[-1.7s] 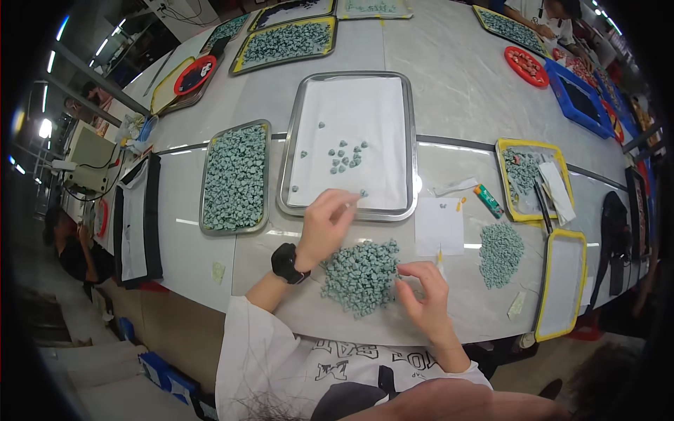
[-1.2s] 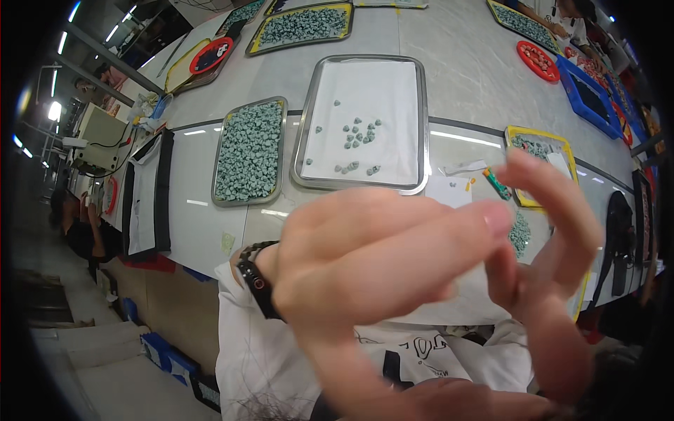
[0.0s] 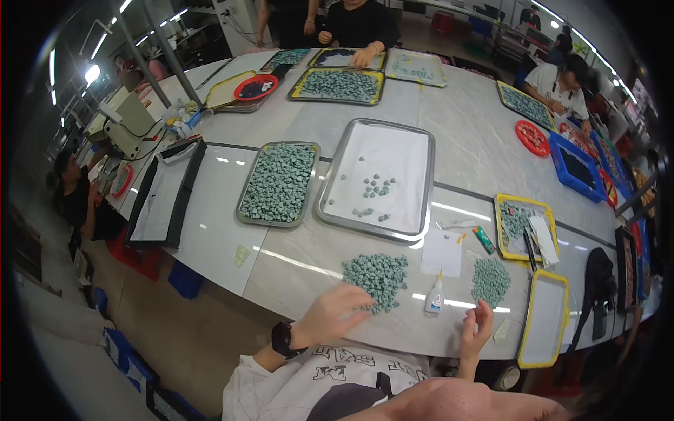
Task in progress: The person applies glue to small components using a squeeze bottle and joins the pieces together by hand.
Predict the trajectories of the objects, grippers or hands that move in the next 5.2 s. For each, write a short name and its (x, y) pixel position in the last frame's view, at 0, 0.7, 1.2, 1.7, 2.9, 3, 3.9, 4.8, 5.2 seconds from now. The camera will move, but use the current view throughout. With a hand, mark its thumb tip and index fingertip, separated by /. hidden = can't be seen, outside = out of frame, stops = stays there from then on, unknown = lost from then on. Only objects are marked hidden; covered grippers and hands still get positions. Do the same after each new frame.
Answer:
small glue squeeze bottle with yellow nozzle: (435, 297) (435, 297) (435, 297) (435, 297) (435, 297) (433, 298) (451, 311) (465, 306) (460, 304)
left hand: (364, 313)/(372, 301) (349, 296)/(323, 261) (347, 302)/(328, 265) (358, 303)/(338, 259) (369, 275)/(359, 243) (371, 269)/(366, 243) (396, 246)/(410, 236) (340, 260)/(346, 253) (341, 263)/(344, 257)
right hand: (472, 313)/(479, 301) (455, 312)/(455, 304) (455, 318)/(458, 313) (460, 307)/(461, 298) (439, 310)/(448, 277) (430, 316)/(435, 283) (437, 313)/(447, 293) (448, 303)/(463, 285) (444, 301)/(457, 284)

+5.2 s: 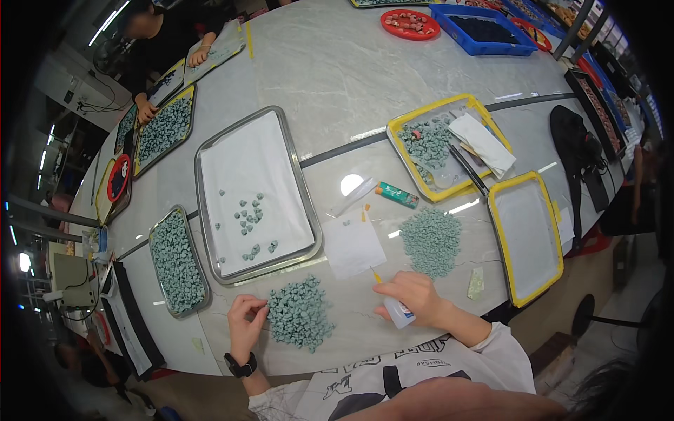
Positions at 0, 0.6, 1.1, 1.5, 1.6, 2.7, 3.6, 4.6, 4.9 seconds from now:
small glue squeeze bottle with yellow nozzle: (396, 307) (396, 308) (396, 309) (401, 308) (406, 307) (386, 322) (390, 318) (372, 301) (372, 301)
small mint-green molded piece: hidden hidden hidden (273, 314) (303, 326) (350, 303) (344, 302) (336, 314) (336, 312)
left hand: (266, 309)/(264, 303) (263, 306)/(262, 300) (265, 305)/(263, 300) (268, 313)/(264, 303) (300, 330)/(304, 317) (346, 312)/(345, 294) (341, 311)/(341, 293) (332, 321)/(331, 303) (334, 322)/(334, 305)
right hand: (377, 309)/(379, 290) (377, 311)/(377, 292) (378, 309)/(377, 292) (382, 307)/(382, 288) (381, 310)/(384, 288) (375, 328)/(361, 311) (372, 328)/(363, 304) (423, 264)/(422, 258) (412, 255)/(412, 249)

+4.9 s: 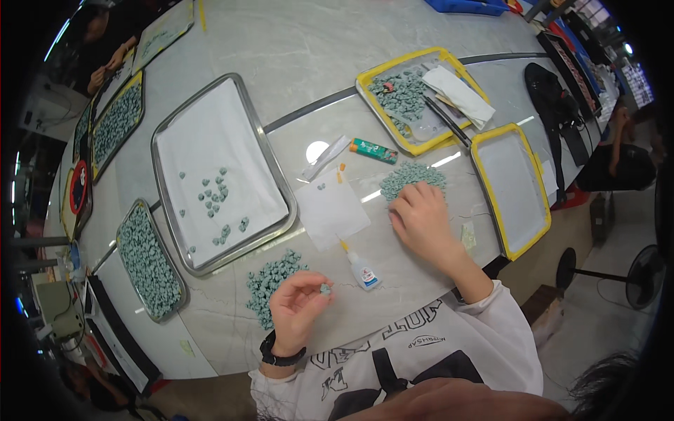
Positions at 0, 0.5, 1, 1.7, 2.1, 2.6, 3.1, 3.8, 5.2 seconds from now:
small mint-green molded piece: (325, 288) (326, 287) (332, 292) (342, 298) (336, 300) (328, 291) (333, 276) stops
left hand: (326, 299)/(323, 281) (323, 292)/(320, 277) (351, 296)/(351, 263) (342, 301)/(344, 286) (335, 302)/(339, 282) (333, 297)/(333, 277) (330, 285)/(325, 268) (335, 285)/(332, 272) (329, 284)/(328, 274)
right hand: (398, 214)/(397, 207) (392, 215)/(392, 209) (350, 281)/(357, 272) (342, 284)/(349, 277) (339, 285)/(346, 279) (341, 284)/(346, 276) (345, 281)/(351, 277) stops

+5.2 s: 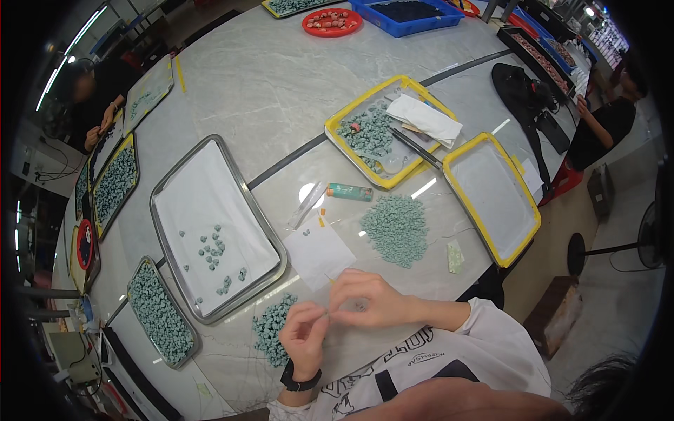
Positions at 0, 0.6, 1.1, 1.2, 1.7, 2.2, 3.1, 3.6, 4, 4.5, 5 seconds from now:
left hand: (325, 320)/(322, 311) (325, 318)/(321, 311) (327, 320)/(324, 312) (327, 319)/(325, 310) (330, 316)/(327, 303) (335, 314)/(339, 300) (332, 313)/(333, 299) (328, 314)/(328, 301) stops
right hand: (338, 314)/(338, 309) (337, 314)/(336, 309) (340, 317)/(337, 311) (340, 318)/(336, 312) (343, 309)/(336, 303) (351, 310)/(342, 305) (349, 306)/(340, 302) (344, 305)/(338, 298) (345, 304)/(337, 299) (344, 303)/(338, 298) (360, 314)/(353, 308)

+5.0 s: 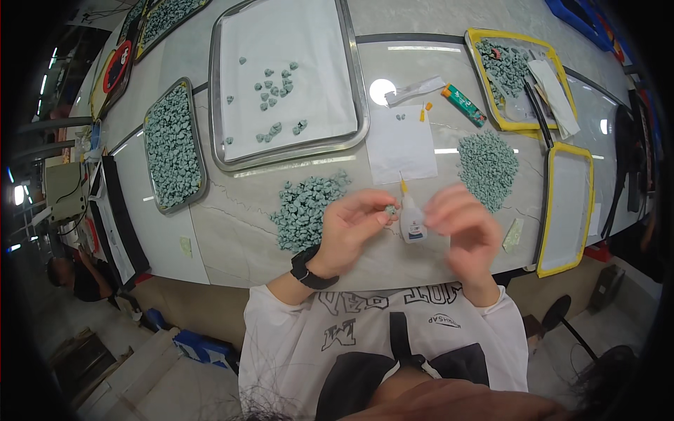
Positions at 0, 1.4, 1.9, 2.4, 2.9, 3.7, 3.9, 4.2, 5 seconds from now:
small glue squeeze bottle with yellow nozzle: (412, 220) (412, 220) (453, 240) (440, 251) (438, 249) (411, 217) stops
small mint-green molded piece: (391, 210) (297, 129) stops
small mint-green molded piece: hidden hidden (385, 225) (383, 218) (385, 221) (372, 214) stops
left hand: (383, 218)/(391, 199) (281, 180)/(285, 171) (380, 233)/(389, 216) (375, 228)/(379, 206) (377, 231)/(381, 208) (366, 224)/(369, 204) stops
right hand: (444, 244)/(441, 233) (534, 279)/(508, 280) (412, 262)/(421, 225) (428, 264)/(406, 235) (421, 255)/(404, 232) (427, 218)/(410, 195) (433, 223)/(421, 203) (426, 365)/(424, 352) (434, 367)/(420, 363)

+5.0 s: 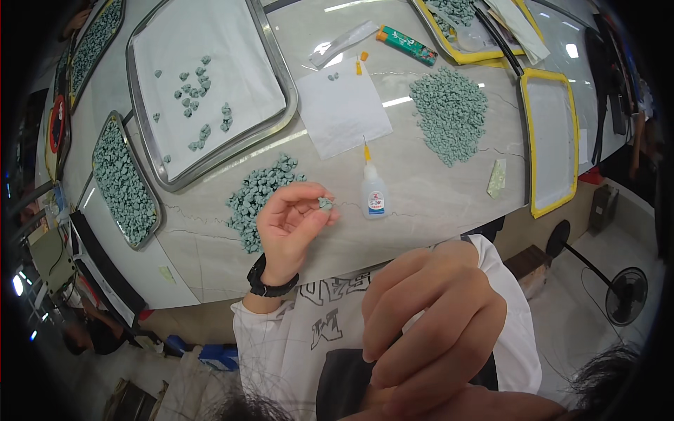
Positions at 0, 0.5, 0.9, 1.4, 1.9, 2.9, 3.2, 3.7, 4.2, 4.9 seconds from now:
green lighter with orange tip: (406, 45) (406, 45) (406, 45) (406, 45) (406, 45) (406, 45) (406, 45) (406, 45) (406, 45) (392, 126)
small mint-green molded piece: (323, 201) (324, 203) (333, 206) (341, 208) (341, 211) (348, 205) (346, 205) (347, 204) (341, 202) (222, 132)
right hand: (408, 395)/(391, 391) (391, 314)/(381, 306) (419, 119)/(427, 115) (416, 123)/(415, 118) (413, 119)/(415, 118) (366, 209)/(361, 201) (365, 207)/(358, 199) (362, 204)/(358, 197) (423, 113)/(425, 90) (380, 128)/(401, 126)

